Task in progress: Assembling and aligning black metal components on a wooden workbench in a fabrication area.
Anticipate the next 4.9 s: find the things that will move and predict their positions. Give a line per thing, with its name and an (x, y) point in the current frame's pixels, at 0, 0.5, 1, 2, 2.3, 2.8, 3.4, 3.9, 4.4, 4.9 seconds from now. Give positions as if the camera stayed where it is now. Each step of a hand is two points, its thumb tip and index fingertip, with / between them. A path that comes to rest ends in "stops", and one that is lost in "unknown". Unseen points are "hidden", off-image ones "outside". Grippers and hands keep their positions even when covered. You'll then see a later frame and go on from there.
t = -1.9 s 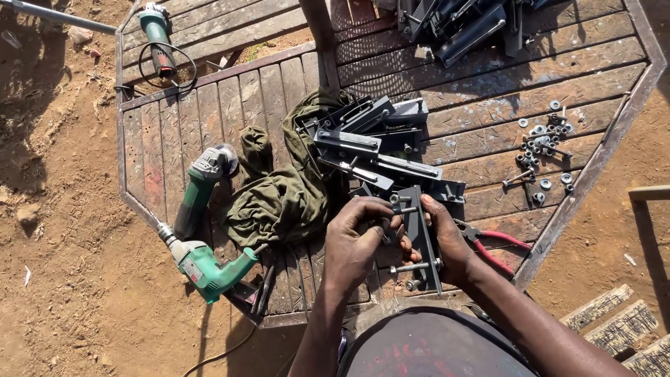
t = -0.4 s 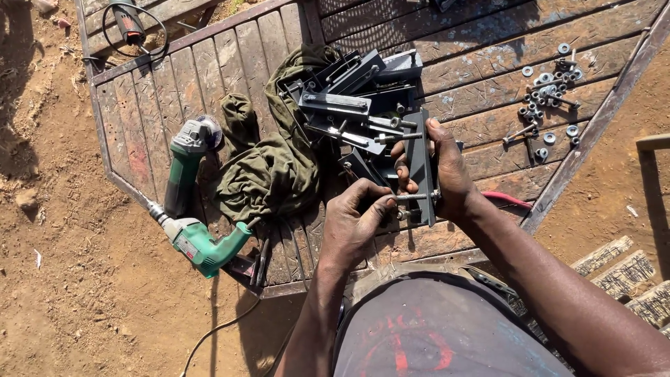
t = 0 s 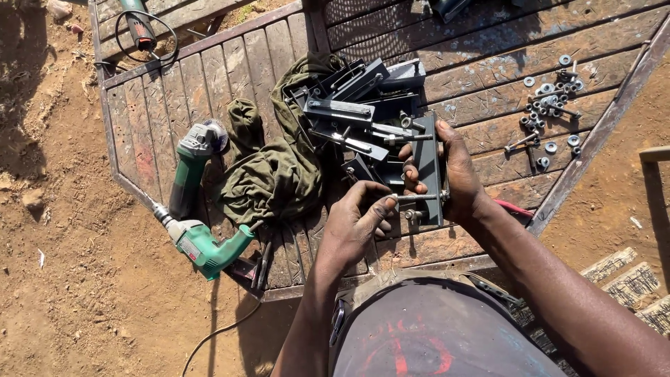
black metal bracket with bolts: (427, 171) (429, 170) (416, 192) (407, 196) (407, 195) (408, 195) (408, 193) (434, 163) stops
left hand: (393, 197)/(388, 192) (388, 203)/(395, 190) (380, 165)/(380, 149) (362, 166)/(368, 151) (370, 164)/(364, 147) (375, 169)/(364, 148) (365, 183)/(383, 175) (408, 213)/(419, 205) (411, 208)/(413, 201) (410, 215)/(416, 200)
right hand: (438, 122)/(400, 153) (439, 122)/(402, 154) (406, 153)/(387, 176) (393, 155)/(386, 183) (393, 156)/(385, 183) (394, 156)/(387, 183) (394, 153)/(387, 181) (438, 121)/(413, 144) stops

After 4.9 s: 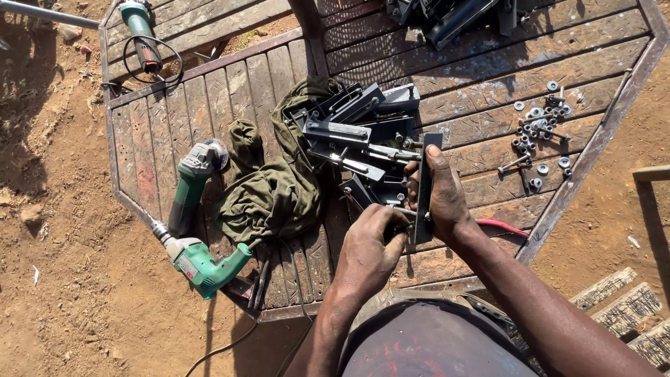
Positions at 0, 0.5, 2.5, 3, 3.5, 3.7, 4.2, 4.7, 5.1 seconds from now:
black metal bracket with bolts: (426, 188) (412, 214) hidden hidden hidden hidden hidden hidden hidden
black metal bracket with bolts: (336, 133) (336, 133) (330, 129) (257, 128) (462, 196) (476, 222) (470, 236) (462, 227) (457, 231)
left hand: (403, 237)/(408, 223) (356, 233)/(372, 224) (347, 250)/(349, 232) (341, 247)/(349, 235) (347, 232)/(351, 225) (384, 207)/(391, 206) (412, 206)/(413, 212) (405, 202)/(407, 201) (402, 216)/(409, 210)
right hand: (432, 149)/(406, 169) (406, 185)/(408, 187) (293, 135)/(296, 117) (319, 117)/(321, 80) (441, 161)/(419, 144) (445, 190)/(422, 167) (447, 185)/(410, 180) (453, 170)/(406, 179) (447, 173)/(401, 181)

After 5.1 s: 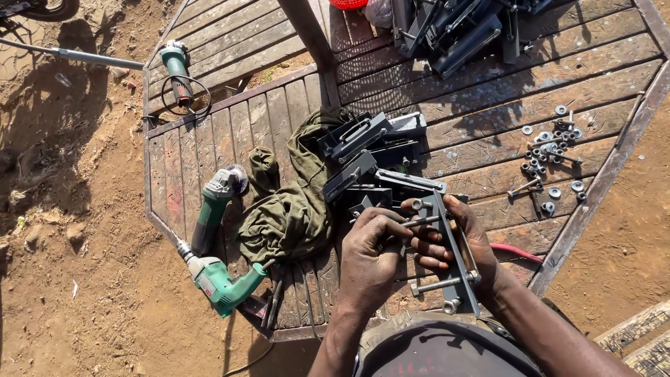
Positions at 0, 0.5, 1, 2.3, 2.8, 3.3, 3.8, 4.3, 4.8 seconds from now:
black metal bracket with bolts: (450, 253) (447, 253) (445, 251) (459, 235) (461, 232) (462, 231) (463, 232) (435, 261) (429, 271)
left hand: (400, 239)/(406, 233) (402, 234)/(397, 219) (392, 241)/(399, 222) (420, 277)/(423, 266) (420, 263)/(425, 258) (410, 254)/(418, 245) (399, 252)/(415, 257) (397, 211)/(399, 209) (395, 234)/(400, 228)
right hand: (446, 198)/(402, 205) (441, 198)/(399, 205) (439, 194)/(410, 209) (463, 181)/(422, 187) (465, 177)/(424, 181) (467, 178)/(425, 181) (468, 179)/(428, 182) (425, 213)/(405, 207) (416, 227)/(404, 225)

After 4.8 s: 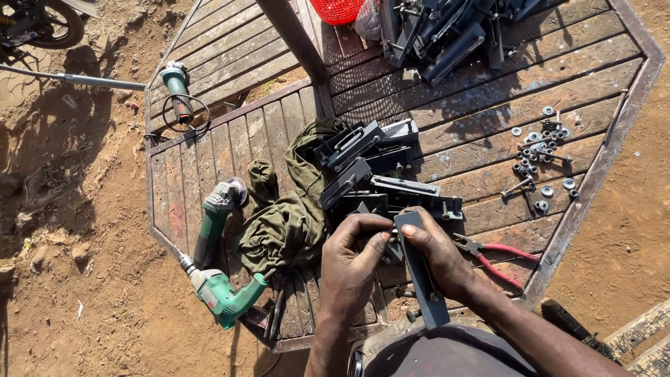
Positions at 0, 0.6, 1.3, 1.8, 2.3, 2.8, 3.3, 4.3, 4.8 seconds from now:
black metal bracket with bolts: (422, 269) (421, 268) (427, 257) (442, 238) (444, 240) (444, 238) (444, 241) (447, 262) (437, 252)
left hand: (385, 232)/(389, 226) (385, 226)/(389, 222) (390, 247)/(394, 249) (411, 289)/(426, 277) (410, 294)/(427, 284) (421, 285)/(430, 282) (415, 279)/(419, 278) (429, 320)/(432, 304) (415, 300)/(421, 289)
right hand: (407, 226)/(397, 226) (406, 225)/(399, 226) (417, 210)/(410, 211) (440, 191)/(432, 195) (442, 192)/(434, 192) (442, 190)/(433, 193) (443, 193)/(431, 194) (442, 216)/(434, 215) (431, 206)/(423, 203)

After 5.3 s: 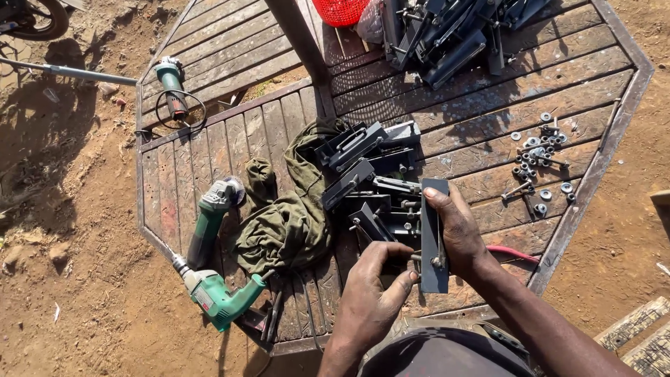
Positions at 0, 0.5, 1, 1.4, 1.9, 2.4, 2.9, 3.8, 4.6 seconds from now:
black metal bracket with bolts: (434, 236) (435, 230) (432, 283) (406, 63) hidden hidden hidden hidden hidden
black metal bracket with bolts: (358, 147) (358, 147) (358, 147) (358, 147) (358, 147) (358, 147) (354, 148) (367, 155) (448, 230)
left hand: (407, 280)/(415, 271) (385, 282)/(406, 273) (354, 303)/(356, 294) (364, 305)/(363, 297) (365, 306)/(364, 295) (356, 297)/(360, 288) (359, 303)/(363, 292) (370, 308)/(363, 290) (364, 300)/(365, 293)
right hand: (430, 192)/(423, 196) (430, 187)/(424, 190) (417, 242)/(420, 246) (436, 35)/(440, 29) (396, 206)/(394, 200) (334, 210)/(331, 205) (332, 170)/(336, 148) (345, 176)/(351, 156) (469, 181)/(431, 198)

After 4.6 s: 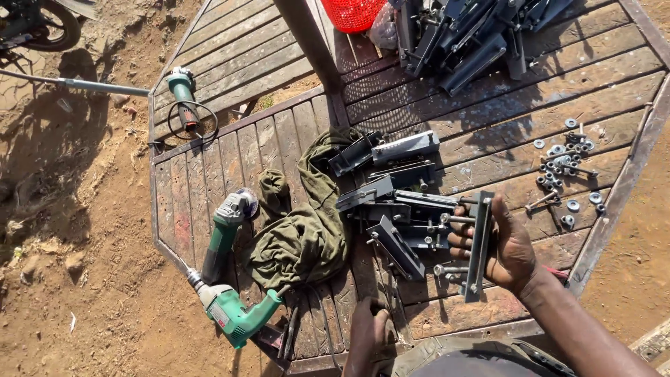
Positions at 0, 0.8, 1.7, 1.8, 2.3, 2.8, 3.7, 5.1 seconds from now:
black metal bracket with bolts: (476, 246) (460, 296) (452, 297) (451, 298) (445, 299) (446, 295) (446, 292) (451, 287)
left hand: (384, 313)/(385, 306) (423, 253)/(427, 259) (419, 262)/(417, 254) (419, 268)/(418, 260) (414, 257)/(414, 257) (418, 263)/(415, 254) (417, 264)/(419, 254) (416, 258)/(411, 250)
right hand: (499, 196)/(457, 212) (454, 238)/(427, 275) (444, 238)/(410, 276) (443, 239)/(410, 276) (439, 241)/(409, 280) (441, 239)/(415, 282) (439, 238)/(416, 280) (442, 233)/(424, 276)

